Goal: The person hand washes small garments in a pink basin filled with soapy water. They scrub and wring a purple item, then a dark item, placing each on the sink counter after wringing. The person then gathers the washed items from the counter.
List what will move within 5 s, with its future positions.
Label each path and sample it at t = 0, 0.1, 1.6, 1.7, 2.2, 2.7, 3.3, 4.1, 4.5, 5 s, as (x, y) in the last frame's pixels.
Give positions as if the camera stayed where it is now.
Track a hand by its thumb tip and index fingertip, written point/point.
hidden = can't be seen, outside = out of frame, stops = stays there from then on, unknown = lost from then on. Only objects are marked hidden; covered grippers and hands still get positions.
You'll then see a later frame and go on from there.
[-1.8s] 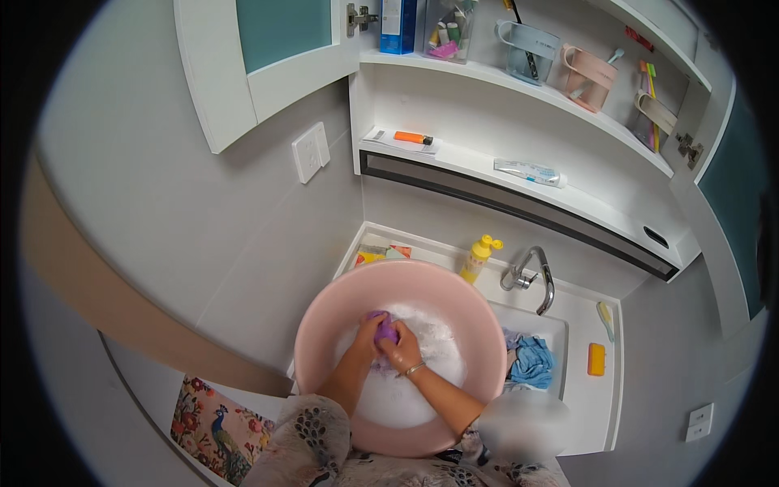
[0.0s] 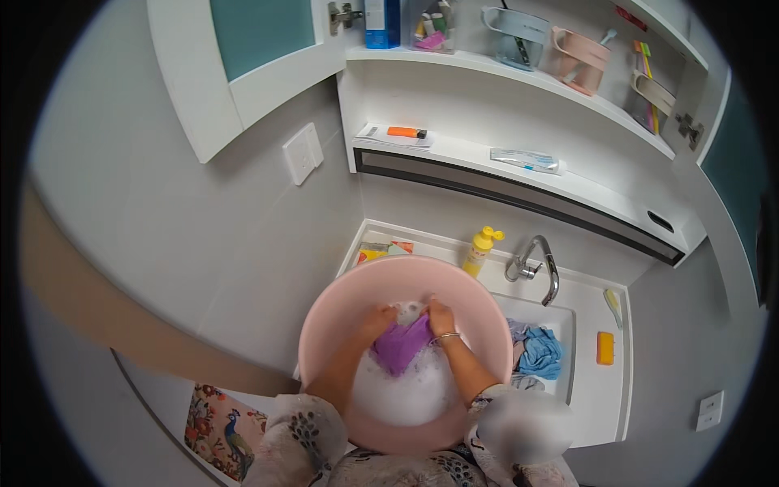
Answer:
purple garment: (400, 345) (400, 343) (397, 336) (394, 331) (393, 328) (389, 324) (397, 333) (407, 329) (408, 322) (399, 331)
left hand: (398, 310)/(395, 320) (389, 307)/(385, 310) (377, 344)/(371, 335) (380, 331)/(379, 330) (384, 305)/(394, 309) (375, 324)/(368, 313) (366, 328)/(369, 323) (375, 326)/(383, 333) (391, 320)/(403, 322) (391, 331)/(399, 320)
right hand: (428, 301)/(421, 315) (434, 301)/(429, 309) (416, 338)/(415, 322) (412, 330)/(412, 319) (389, 326)/(395, 325) (413, 329)/(419, 319) (426, 343)/(426, 334) (441, 316)/(440, 313) (426, 319)/(425, 312) (419, 334)/(409, 302)

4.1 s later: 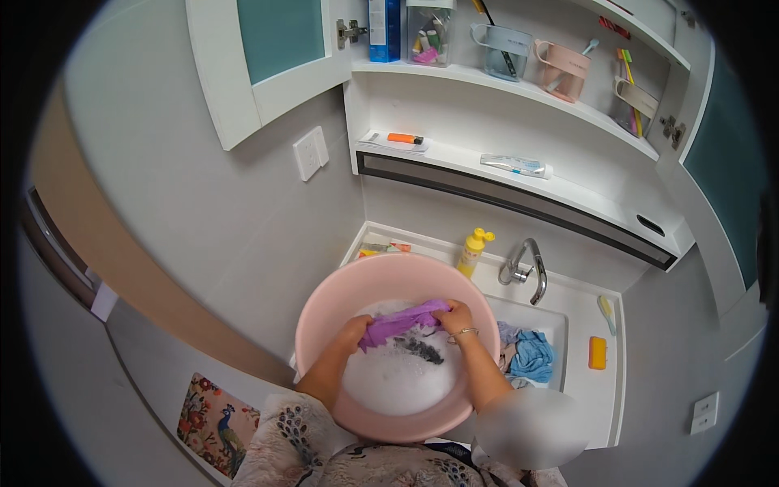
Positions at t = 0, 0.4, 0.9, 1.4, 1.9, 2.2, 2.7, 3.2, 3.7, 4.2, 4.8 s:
purple garment: (403, 323) (404, 316) (395, 322) (407, 325) (407, 326) (405, 323) (411, 335) (409, 327) (402, 344) (420, 329) (418, 334)
left hand: (372, 319)/(380, 326) (388, 312)/(399, 315) (386, 321)/(396, 312) (407, 342)/(407, 324) (410, 350)/(408, 319) (401, 342)/(401, 320) (414, 347)/(410, 334) (408, 340)/(405, 333) (413, 356)/(410, 354) (421, 333)/(416, 326) (419, 343)/(413, 328)
right hand: (436, 312)/(436, 310) (422, 314)/(421, 307) (413, 326)/(405, 294) (419, 332)/(419, 321) (417, 329)/(415, 314) (415, 340)/(408, 310) (422, 333)/(419, 317) (416, 336)/(411, 312) (417, 338)/(401, 322) (426, 331)/(426, 320) (425, 340)/(423, 324)

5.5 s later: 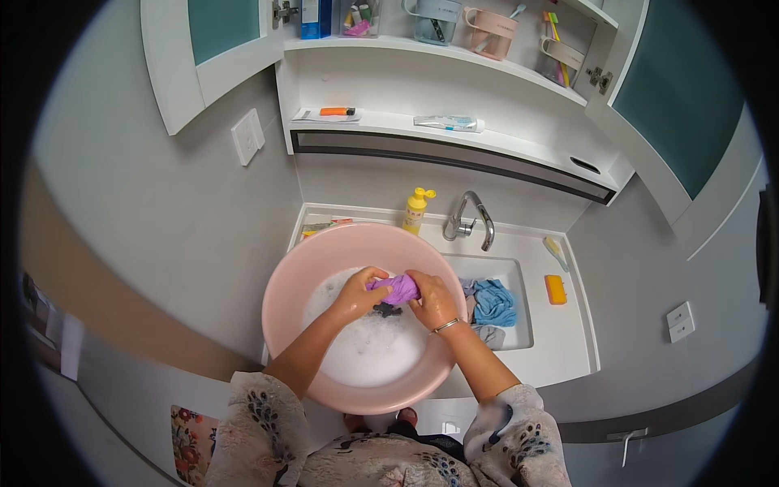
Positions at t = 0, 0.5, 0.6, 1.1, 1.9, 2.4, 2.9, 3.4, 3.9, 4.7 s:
purple garment: (397, 289) (505, 297) (528, 309) (543, 336) stops
dark gray garment: (387, 309) (387, 309) (387, 309) (387, 309) (368, 307) (382, 297) (358, 322) (354, 303) (362, 307) (365, 323)
left hand: (386, 294)/(385, 286) (416, 289)/(416, 290) (412, 290)/(412, 291) (433, 305)/(432, 301) (346, 332)/(340, 316) (363, 317)/(361, 309) (366, 304)/(363, 291) (338, 268)/(342, 266) (316, 286)/(318, 286) (360, 283)/(371, 292)
right hand: (410, 302)/(403, 283) (524, 305)/(523, 285) (543, 315)/(542, 299) (552, 330)/(552, 306) (378, 316)/(380, 310) (398, 265)/(394, 263) (377, 282)/(372, 281) (375, 322)/(372, 318) (374, 278)/(375, 278) (359, 279)/(364, 289)

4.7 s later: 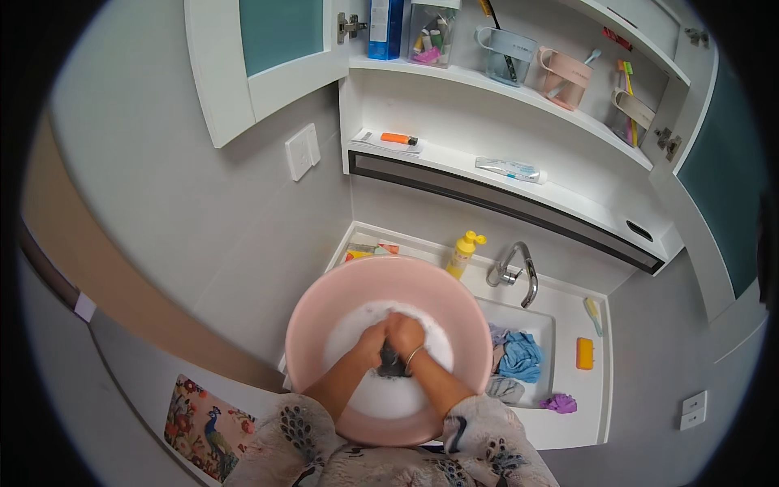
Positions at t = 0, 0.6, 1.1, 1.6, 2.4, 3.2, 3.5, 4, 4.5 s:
dark gray garment: (391, 359) (382, 346) (401, 363) (402, 340) (400, 352) (381, 334) (397, 339) (397, 336) (401, 343)
left hand: (395, 318)/(404, 328) (369, 315)/(376, 317) (400, 319)/(409, 326) (394, 313)/(403, 322) (390, 311)/(401, 318) (370, 318)/(366, 319) (396, 312)/(405, 318) (377, 313)/(376, 316) (397, 309)/(405, 318)
right hand: (395, 314)/(398, 324) (382, 321)/(381, 319) (399, 315)/(403, 328) (413, 295)/(414, 305) (397, 304)/(400, 313) (397, 309)/(400, 313) (395, 306)/(400, 309) (422, 327)/(430, 329) (402, 300)/(402, 304)

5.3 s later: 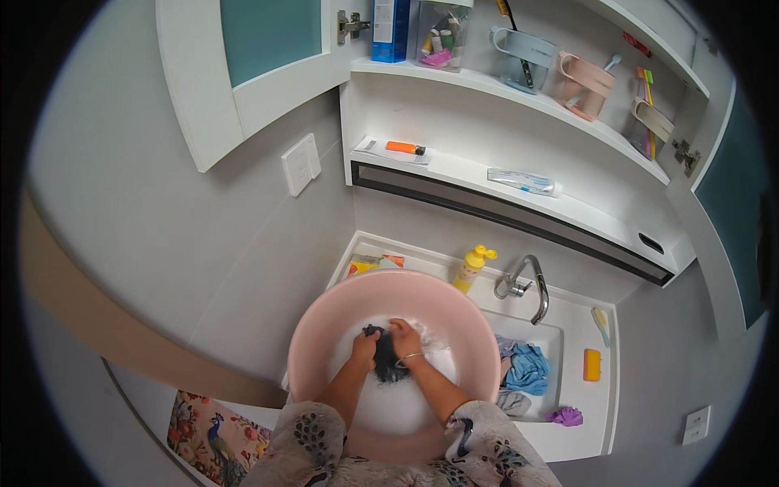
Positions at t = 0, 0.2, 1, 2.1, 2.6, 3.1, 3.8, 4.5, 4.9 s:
dark gray garment: (386, 356) (394, 372) (392, 358) (394, 364) (407, 367) (400, 353) (391, 352) (396, 367) (402, 355)
left hand: (380, 330)/(381, 331) (396, 324)/(405, 329) (383, 329)/(383, 321) (385, 337)/(384, 334) (390, 321)/(402, 330) (380, 324)/(399, 334) (377, 343)/(373, 343) (396, 327)/(411, 337) (371, 328)/(375, 331)
right hand: (394, 325)/(393, 323) (383, 328)/(387, 334) (409, 365)/(417, 366) (397, 349)/(403, 355) (402, 313)/(402, 327) (375, 348)/(380, 351) (408, 335)/(407, 332) (396, 321)/(398, 327) (359, 349)/(365, 348)

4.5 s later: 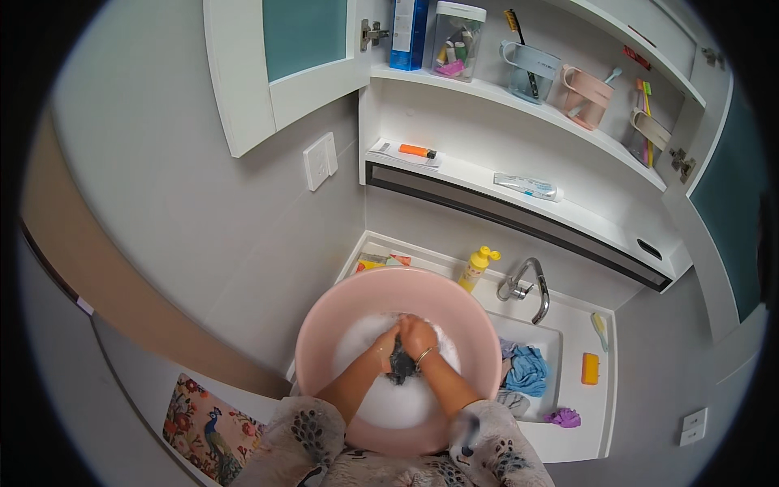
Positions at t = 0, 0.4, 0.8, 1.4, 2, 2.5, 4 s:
dark gray garment: (400, 362) (407, 350) (396, 366) (381, 352) (384, 356) (407, 349) (391, 342)
left hand: (402, 322)/(416, 333) (377, 323)/(381, 326) (392, 323)/(409, 332) (365, 334)/(366, 331) (380, 326)/(381, 330) (387, 321)/(398, 331) (378, 321)/(378, 320)
right hand: (402, 316)/(404, 323) (366, 342)/(371, 341) (387, 322)/(391, 324) (409, 352)/(406, 353) (394, 332)/(391, 327) (377, 336)/(379, 346) (407, 312)/(408, 316)

